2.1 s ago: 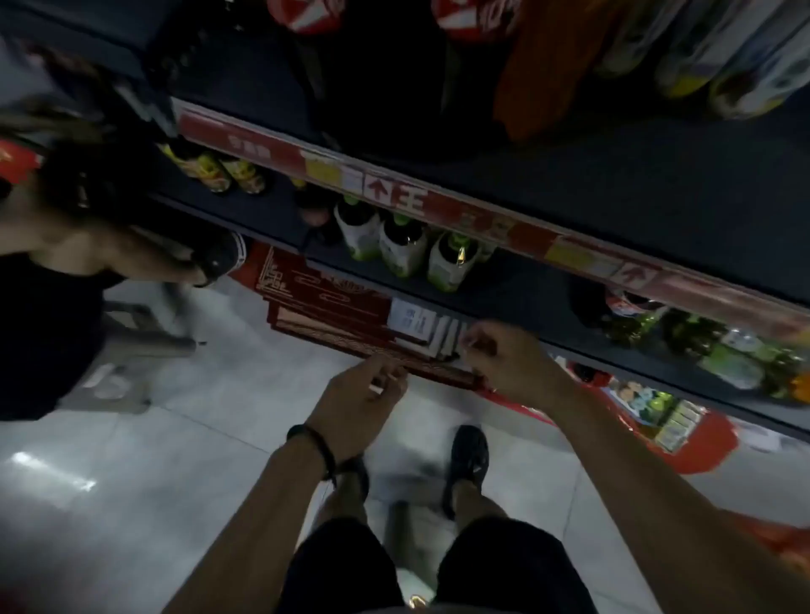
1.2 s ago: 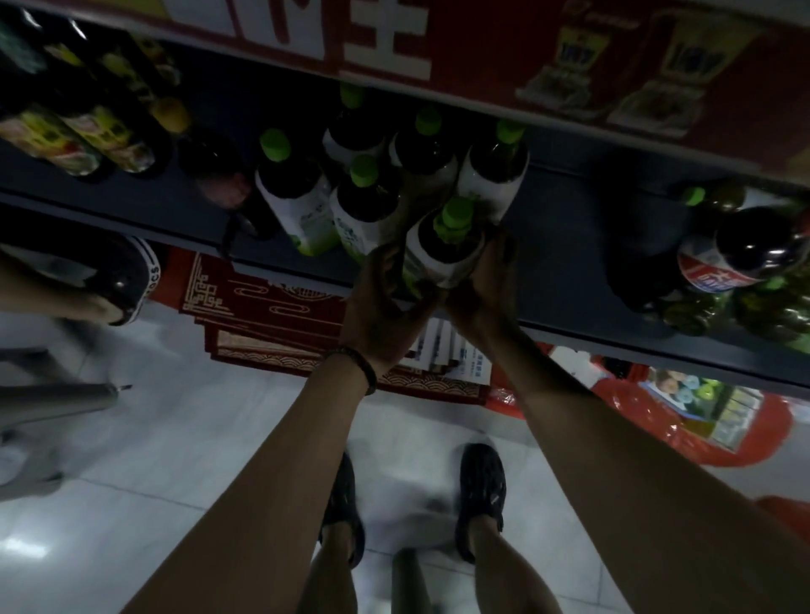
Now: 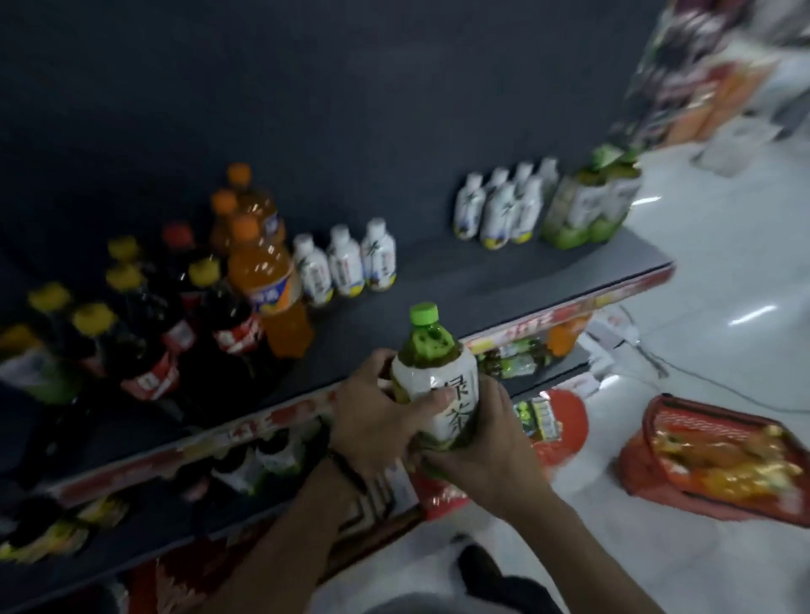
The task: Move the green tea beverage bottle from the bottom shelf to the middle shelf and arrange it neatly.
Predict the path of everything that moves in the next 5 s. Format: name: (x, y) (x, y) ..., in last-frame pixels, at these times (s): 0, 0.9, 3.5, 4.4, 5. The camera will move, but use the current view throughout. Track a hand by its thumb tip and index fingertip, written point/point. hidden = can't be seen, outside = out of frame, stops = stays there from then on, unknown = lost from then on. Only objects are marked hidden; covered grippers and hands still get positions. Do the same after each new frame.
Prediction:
large green tea bottle: (434, 380) (610, 223) hidden (696, 204) (669, 203)
large green tea bottle: hidden hidden (294, 500) (651, 277) (738, 206)
left hand: (446, 396)/(416, 374) (606, 258)/(602, 225) (296, 499)/(287, 484) (627, 300)/(597, 276) (662, 224)/(646, 184)
right hand: (416, 455)/(456, 380) (601, 256)/(619, 227) (312, 529)/(317, 499) (616, 358)/(632, 275) (694, 237)/(728, 213)

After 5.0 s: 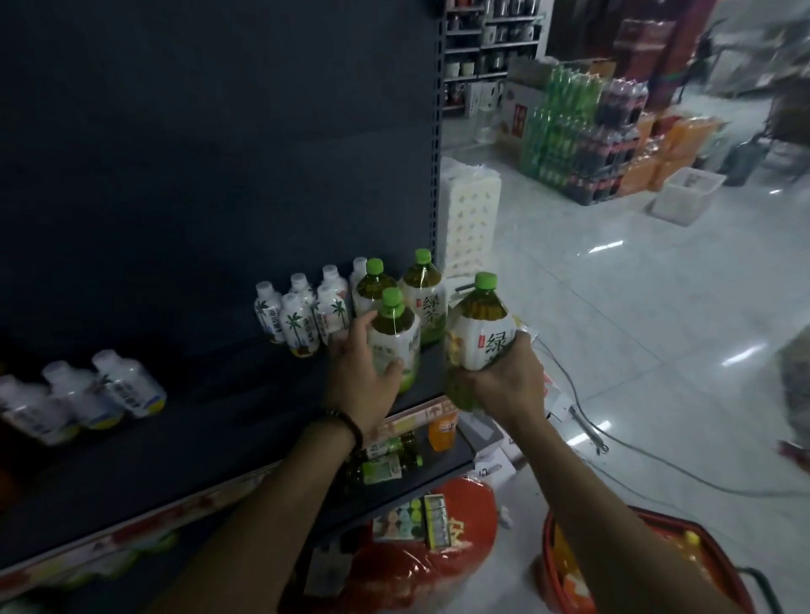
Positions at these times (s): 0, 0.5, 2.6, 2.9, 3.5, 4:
large green tea bottle: (394, 339) (398, 337) hidden hidden hidden (284, 373)
large green tea bottle: (481, 339) (457, 329) hidden hidden hidden (329, 368)
large green tea bottle: hidden hidden hidden outside outside (157, 448)
left hand: (400, 360)/(380, 313) (403, 391)/(387, 328) unknown
right hand: (448, 371)/(495, 337) (433, 364)/(473, 328) unknown

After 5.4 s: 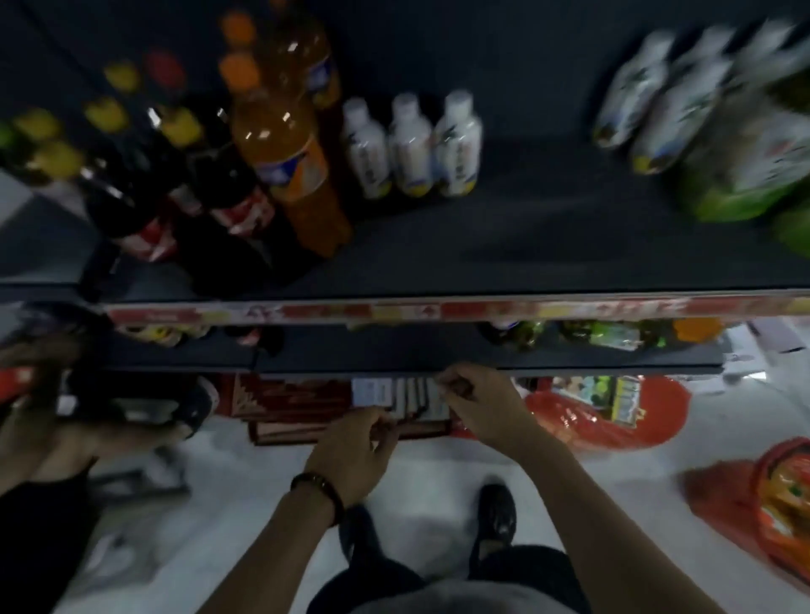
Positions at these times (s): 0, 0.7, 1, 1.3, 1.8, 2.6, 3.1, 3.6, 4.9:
large green tea bottle: (382, 300) (382, 300) (382, 298) (381, 295) (381, 338) (452, 456) outside outside outside
left hand: (393, 434)/(395, 436) (359, 377)/(355, 353) (358, 370)/(355, 340) (355, 363)/(346, 334) (353, 357)/(347, 334) (449, 454)/(449, 426) outside/(803, 312) outside (371, 460)/(371, 464)
right hand: (443, 392)/(439, 391) (371, 344)/(401, 328) (373, 324)/(407, 306) (370, 314)/(399, 304) (374, 357)/(401, 344) (459, 497)/(462, 441) outside outside (461, 434)/(460, 441)

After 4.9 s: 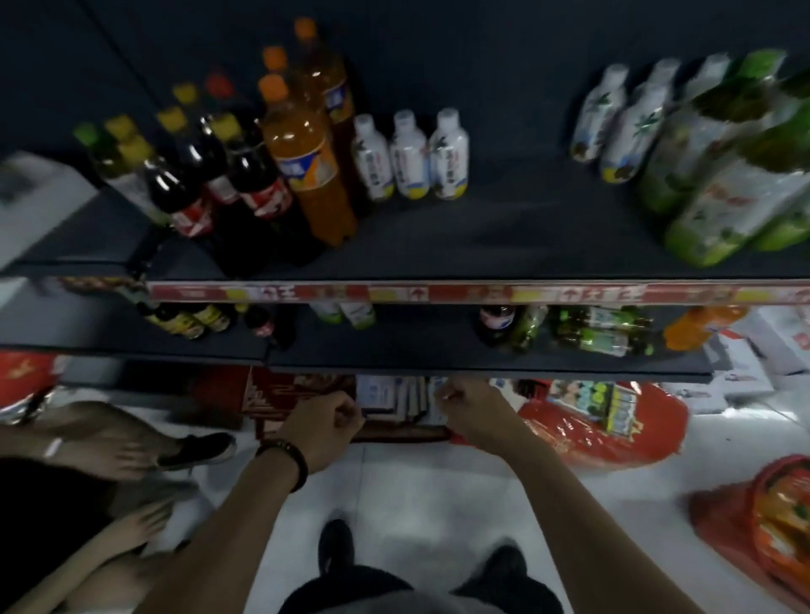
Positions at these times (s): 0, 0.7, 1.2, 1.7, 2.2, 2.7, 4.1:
large green tea bottle: (358, 314) (358, 314) (353, 300) (344, 342) (338, 395) (469, 284) (658, 161)
left hand: (360, 418)/(360, 421) (345, 379)/(342, 352) (355, 383)/(347, 346) (340, 353)/(342, 345) (341, 398)/(349, 372) (484, 305)/(469, 240) (486, 314)/(491, 317)
right hand: (441, 401)/(440, 407) (347, 353)/(363, 347) (342, 321)/(375, 310) (337, 370)/(361, 350) (354, 443)/(369, 406) (472, 340)/(499, 321) (538, 282)/(538, 271)

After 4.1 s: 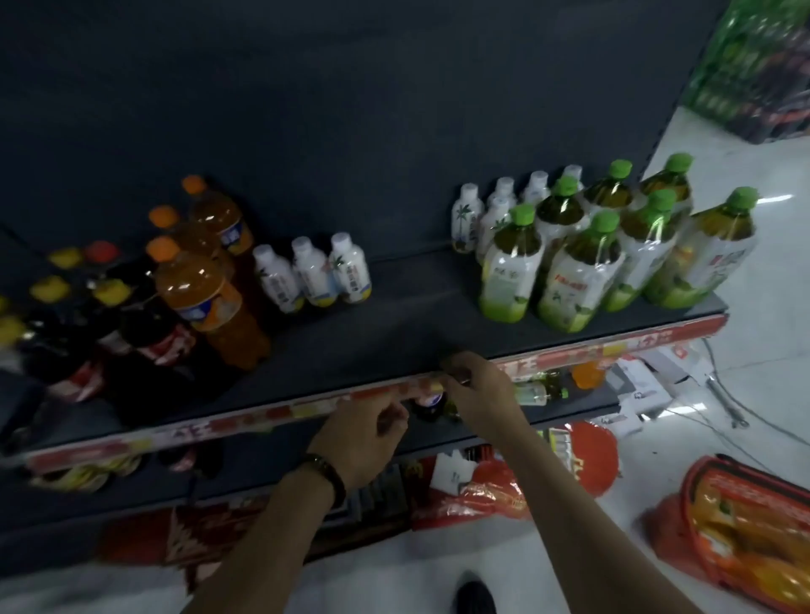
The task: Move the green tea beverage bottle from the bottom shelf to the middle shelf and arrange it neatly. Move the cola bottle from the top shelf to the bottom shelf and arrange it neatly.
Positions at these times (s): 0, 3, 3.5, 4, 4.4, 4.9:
large green tea bottle: hidden (216, 508) (463, 359) (523, 288) (527, 279) (523, 280)
left hand: (404, 419)/(409, 420) (261, 522)/(242, 476) (483, 400)/(463, 339) (522, 321)/(497, 274) (506, 320)/(489, 281) (325, 381)/(323, 372)
right hand: (445, 376)/(444, 364) (234, 561)/(261, 499) (434, 410)/(494, 364) (509, 328)/(536, 312) (526, 331)/(546, 305) (365, 362)/(361, 355)

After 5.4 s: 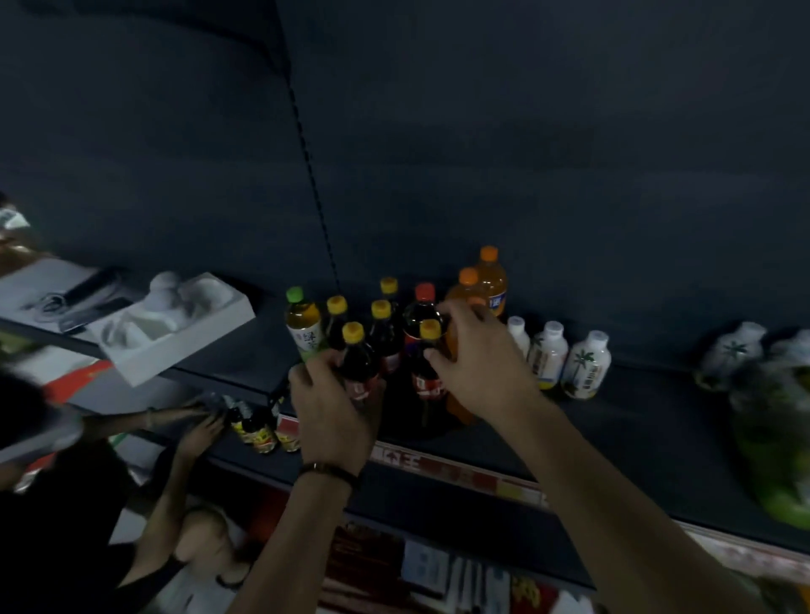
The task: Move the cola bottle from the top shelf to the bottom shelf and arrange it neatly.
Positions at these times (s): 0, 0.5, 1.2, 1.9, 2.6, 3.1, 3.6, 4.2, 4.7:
yellow-capped cola bottle: (361, 373) (363, 375) (468, 522) (389, 591) (355, 487) (362, 476) (338, 473) stops
yellow-capped cola bottle: (430, 376) (420, 382) (523, 540) (452, 608) (378, 486) (381, 469) (370, 470) stops
yellow-capped cola bottle: (338, 332) (338, 332) (338, 332) (338, 332) (338, 332) (338, 332) (338, 332) (349, 340) (334, 367)
yellow-capped cola bottle: (386, 347) (386, 347) (386, 347) (386, 347) (386, 347) (386, 347) (386, 347) (386, 351) (393, 365)
left hand: (380, 387)/(342, 363) (385, 388)/(364, 352) (488, 510)/(496, 472) (410, 602)/(392, 558) (367, 495)/(353, 466) (370, 489)/(345, 470) (361, 499)/(355, 506) (361, 361)/(326, 305) (353, 373)/(338, 339)
right hand: (427, 349)/(438, 307) (399, 354)/(416, 345) (521, 449)/(543, 472) (441, 572)/(452, 578) (375, 465)/(384, 464) (375, 460)/(388, 450) (369, 505)/(373, 513) (376, 329)/(385, 285) (377, 346)/(383, 330)

